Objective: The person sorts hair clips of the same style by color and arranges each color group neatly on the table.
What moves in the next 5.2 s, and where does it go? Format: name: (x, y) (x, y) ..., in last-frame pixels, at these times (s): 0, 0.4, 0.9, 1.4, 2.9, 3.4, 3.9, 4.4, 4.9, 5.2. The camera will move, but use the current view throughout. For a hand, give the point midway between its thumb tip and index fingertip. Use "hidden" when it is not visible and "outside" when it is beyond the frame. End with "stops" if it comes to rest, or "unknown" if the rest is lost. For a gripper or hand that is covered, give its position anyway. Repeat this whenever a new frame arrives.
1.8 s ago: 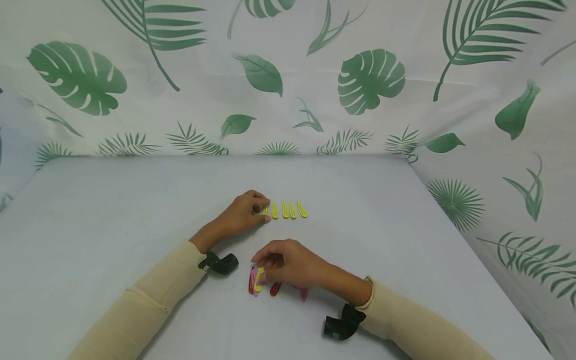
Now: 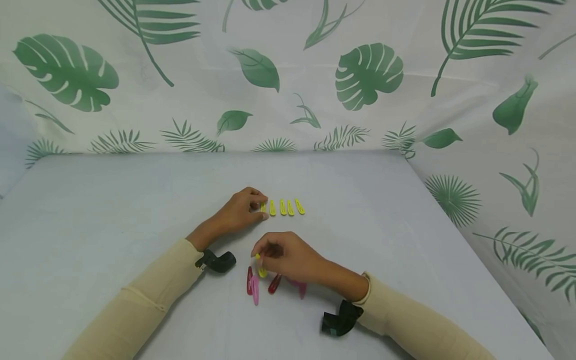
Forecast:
yellow hair clip: (261, 267) (265, 253) (270, 248) (279, 235) (310, 204) stops
left hand: (277, 206) (276, 206) (277, 206) (277, 206) (277, 206) (277, 206) (277, 206) (278, 203) (280, 204) (285, 223)
right hand: (268, 259) (272, 245) (276, 239) (286, 227) (317, 197) (316, 198) (314, 198) (316, 196) (319, 194) (312, 209)

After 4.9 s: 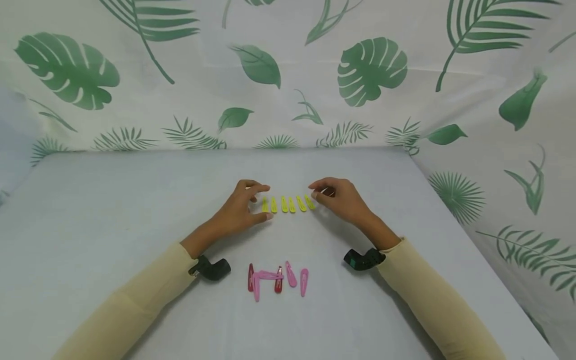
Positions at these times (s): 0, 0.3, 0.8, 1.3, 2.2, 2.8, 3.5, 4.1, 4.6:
pink hair clip: (266, 275) (266, 275) (266, 275) (272, 275) (276, 268) (273, 244) (268, 237) (264, 230) (264, 231)
pink hair clip: (303, 281) (303, 281) (303, 281) (303, 281) (304, 281) (303, 252) (296, 239) (285, 229) (278, 228)
left hand: (281, 202) (286, 221) (291, 253) (285, 274) (287, 267) (286, 244) (283, 230) (277, 226) (277, 226)
right hand: (321, 192) (313, 207) (306, 239) (305, 271) (312, 282) (308, 253) (300, 232) (292, 221) (287, 221)

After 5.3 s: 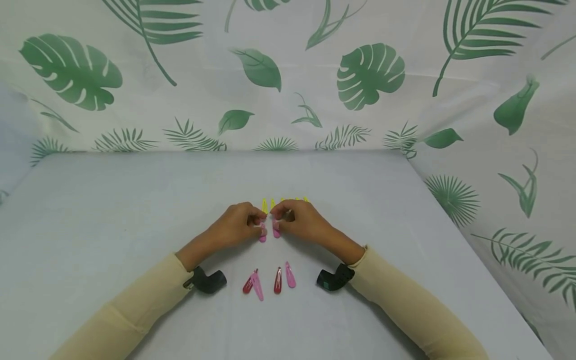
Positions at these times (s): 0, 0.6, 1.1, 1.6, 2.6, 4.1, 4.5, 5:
pink hair clip: (290, 275) (290, 275) (290, 275) (289, 276) (291, 262) (288, 228) stops
right hand: (285, 220) (295, 241) (295, 260) (296, 264) (296, 255) (296, 220) stops

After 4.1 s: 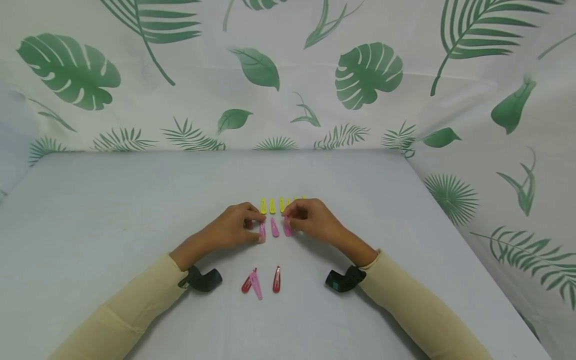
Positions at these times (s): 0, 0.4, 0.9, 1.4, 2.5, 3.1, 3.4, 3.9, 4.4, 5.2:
pink hair clip: (256, 285) (256, 285) (256, 285) (256, 285) (256, 285) (256, 285) (256, 285) (256, 285) (256, 281) (265, 248)
right hand: (295, 219) (294, 219) (296, 219) (296, 221) (278, 241) (267, 267) (264, 274) (262, 281) (267, 277) (267, 247)

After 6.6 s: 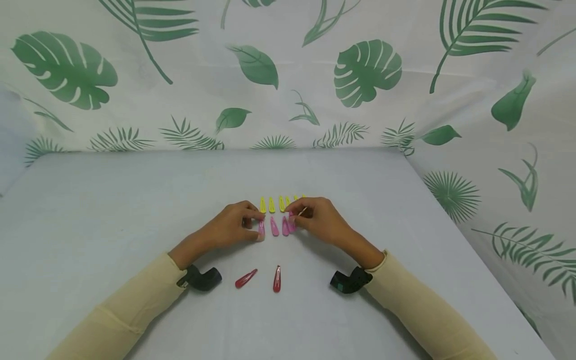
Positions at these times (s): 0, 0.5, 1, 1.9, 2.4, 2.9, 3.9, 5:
red hair clip: (246, 278) (246, 278) (246, 278) (246, 278) (246, 278) (246, 278) (256, 279) (259, 239)
red hair clip: (277, 279) (277, 279) (277, 279) (277, 279) (277, 279) (277, 279) (281, 275) (285, 254)
left hand: (274, 227) (274, 227) (274, 227) (272, 230) (267, 259) (264, 273) (260, 277) (271, 241)
right hand: (298, 217) (300, 219) (300, 217) (303, 215) (297, 231) (291, 252) (286, 274) (288, 251)

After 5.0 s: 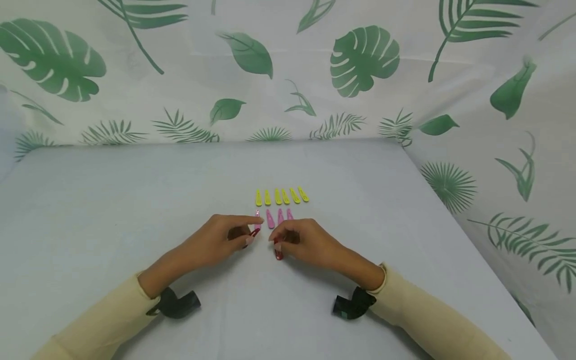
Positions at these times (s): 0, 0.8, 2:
red hair clip: (253, 234) (257, 247) (259, 250)

